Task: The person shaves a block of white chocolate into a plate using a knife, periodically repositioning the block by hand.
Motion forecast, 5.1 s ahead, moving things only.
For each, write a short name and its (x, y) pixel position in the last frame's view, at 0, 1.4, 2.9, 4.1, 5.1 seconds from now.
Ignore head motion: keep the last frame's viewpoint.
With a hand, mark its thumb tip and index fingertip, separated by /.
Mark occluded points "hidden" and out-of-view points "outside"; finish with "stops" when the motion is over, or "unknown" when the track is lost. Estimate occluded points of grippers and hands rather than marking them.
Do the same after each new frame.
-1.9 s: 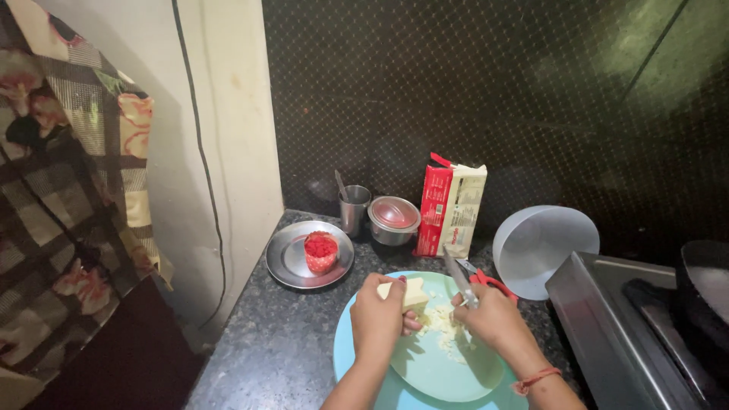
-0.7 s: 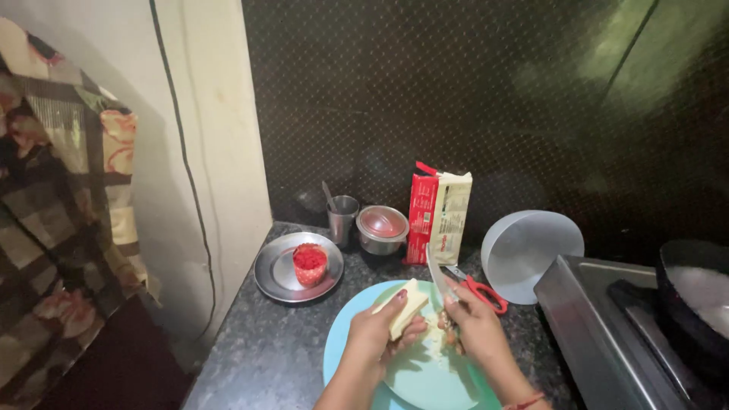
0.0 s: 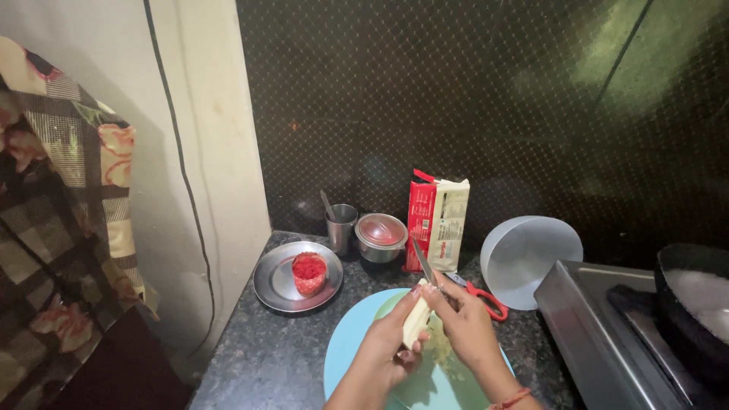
white chocolate block: (417, 315) (394, 300) stops
knife with teal handle: (436, 289) (453, 315) (443, 310) (434, 302) (432, 295)
left hand: (412, 291)/(423, 313) (399, 308)/(382, 310) (425, 309)/(432, 312) (426, 314)/(432, 323) (432, 312)/(436, 318)
right hand: (429, 291)/(427, 271) (432, 322)/(449, 303) (430, 322)/(432, 294) (436, 310)/(433, 289) (440, 305)/(436, 285)

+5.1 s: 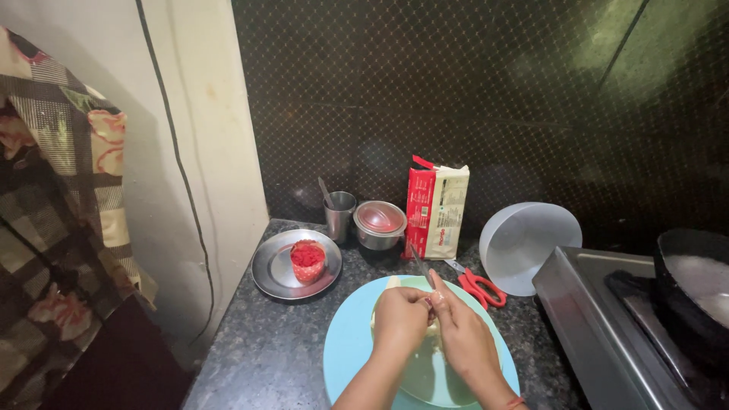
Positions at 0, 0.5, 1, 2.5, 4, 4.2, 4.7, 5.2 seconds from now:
knife with teal handle: (429, 282) (429, 280) (425, 281) (453, 291) (438, 281) stops
left hand: (429, 299)/(433, 305) (426, 298)/(434, 301) (425, 298)/(432, 302) (418, 304)/(425, 303) (436, 293)/(435, 304) (437, 291)/(437, 299) (438, 290)/(438, 293) (437, 290)/(438, 282)
right hand: (438, 293)/(434, 273) (435, 294)/(432, 264) (435, 295)/(428, 274) (442, 315)/(444, 276) (446, 292)/(444, 271) (446, 287)/(443, 271) (452, 284)/(442, 269) (445, 284)/(435, 273)

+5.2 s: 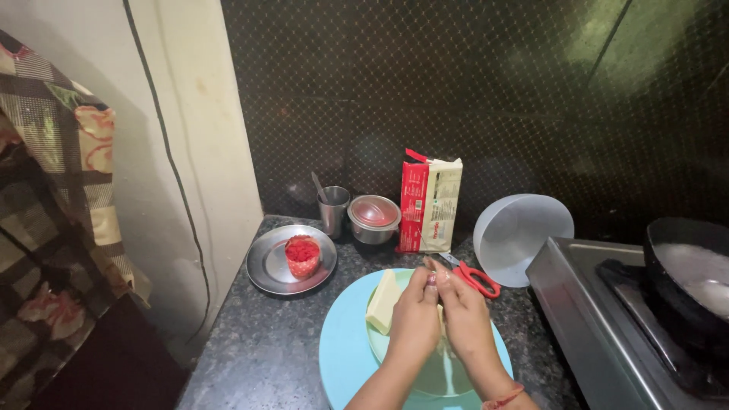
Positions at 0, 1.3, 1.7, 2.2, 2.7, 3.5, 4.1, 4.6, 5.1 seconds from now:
white chocolate block: (382, 301) (382, 301) (382, 301) (382, 301) (382, 301) (382, 301) (391, 288) (391, 288) (396, 275)
knife with teal handle: (433, 270) (434, 265) (439, 262) (441, 267) (428, 288) (444, 286) (454, 287) (452, 293) (456, 281)
left hand: (433, 282)/(434, 274) (435, 274)/(442, 272) (443, 274)/(439, 286) (444, 278)/(439, 285) (434, 285)/(423, 301) (413, 300)/(408, 300) (386, 292)/(397, 269) (395, 312)/(373, 282) (401, 296)/(383, 276)
right hand: (441, 276)/(430, 266) (447, 274)/(441, 271) (452, 275)/(446, 281) (452, 277)/(441, 282) (443, 290)/(436, 280) (438, 293)/(445, 285) (447, 302)/(455, 290) (437, 303)/(448, 295) (444, 289)/(442, 291)

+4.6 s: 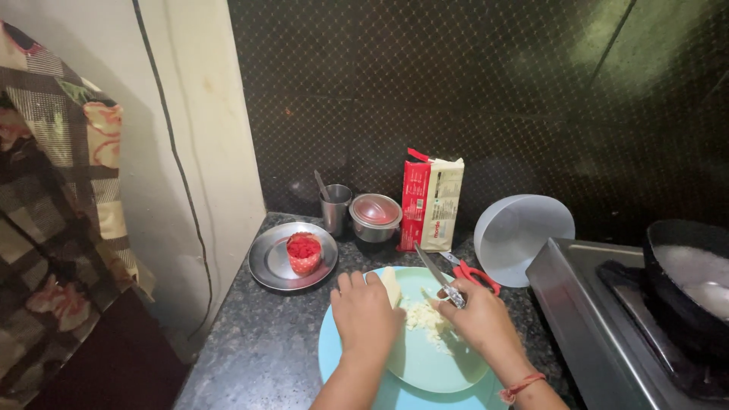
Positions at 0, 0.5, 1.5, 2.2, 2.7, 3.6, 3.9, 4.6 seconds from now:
white chocolate block: (391, 288) (397, 276) (408, 277) (419, 286) (425, 289) (424, 289) (416, 279) (397, 278)
knife with teal handle: (452, 294) (456, 282) (475, 288) (435, 269) (432, 268) (423, 266) (420, 260) (450, 286)
left hand: (395, 312)/(373, 283) (401, 297)/(383, 277) (405, 262)/(407, 268) (407, 266)/(424, 281) (415, 270)/(428, 285) (416, 268)/(427, 285) (409, 256)/(417, 273) (394, 255)/(379, 265)
right hand: (437, 305)/(448, 297) (444, 290)/(442, 293) (455, 300)/(464, 289) (446, 283)/(439, 264) (433, 284)/(433, 255) (429, 295)/(427, 265) (429, 293)/(428, 267) (444, 290)/(443, 275)

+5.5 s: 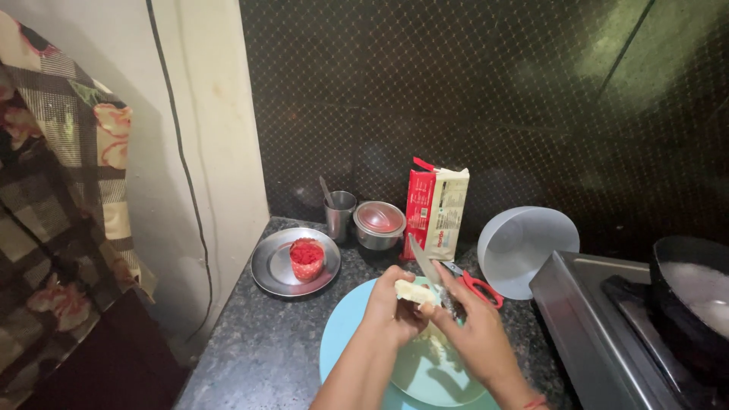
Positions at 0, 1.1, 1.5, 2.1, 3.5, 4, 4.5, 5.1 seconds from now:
white chocolate block: (416, 293) (418, 294) (418, 297) (396, 292) (389, 293) stops
knife with teal handle: (443, 295) (421, 281) (417, 282) (453, 298) (453, 307) (457, 300) (448, 297) (451, 287)
left hand: (408, 274)/(418, 280) (409, 270)/(419, 274) (404, 272)/(415, 280) (387, 267)/(386, 275) (380, 268)/(376, 276) stops
right hand: (425, 308)/(437, 263) (421, 303)/(424, 275) (418, 306)/(417, 276) (439, 306)/(440, 271) (450, 321)/(457, 308) (449, 310)/(452, 314) (451, 300)/(449, 315) (445, 303)/(448, 291)

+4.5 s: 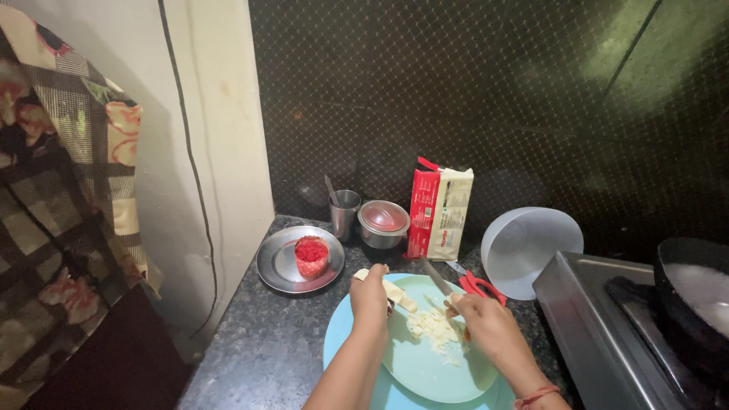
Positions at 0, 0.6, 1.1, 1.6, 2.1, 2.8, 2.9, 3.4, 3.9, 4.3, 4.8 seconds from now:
white chocolate block: (393, 292) (394, 293) (393, 293) (392, 293) (390, 292) (411, 305) (409, 305) (408, 297) (423, 296) (427, 295) (426, 303)
knife with teal handle: (452, 297) (456, 288) (463, 295) (453, 317) (463, 313) (443, 298) (441, 297) (447, 298) (443, 288) (437, 281) (422, 284)
left hand: (383, 267)/(380, 273) (384, 269)/(383, 276) (384, 269)/(382, 278) (382, 270)/(385, 278) (380, 268)/(380, 277) (395, 267)/(408, 276) (391, 266)/(411, 276) (386, 270)/(409, 273) (413, 263)/(428, 267) (423, 264)/(439, 267) (425, 275)/(437, 278)
right hand: (455, 300)/(452, 315) (449, 302)/(452, 291) (452, 317)/(455, 310) (436, 332)/(427, 343) (458, 326)/(459, 337) (444, 315)/(437, 286) (451, 295)/(439, 289) (433, 317)/(445, 273) (437, 298)/(450, 264) (431, 296)/(435, 267) (418, 309)/(427, 279)

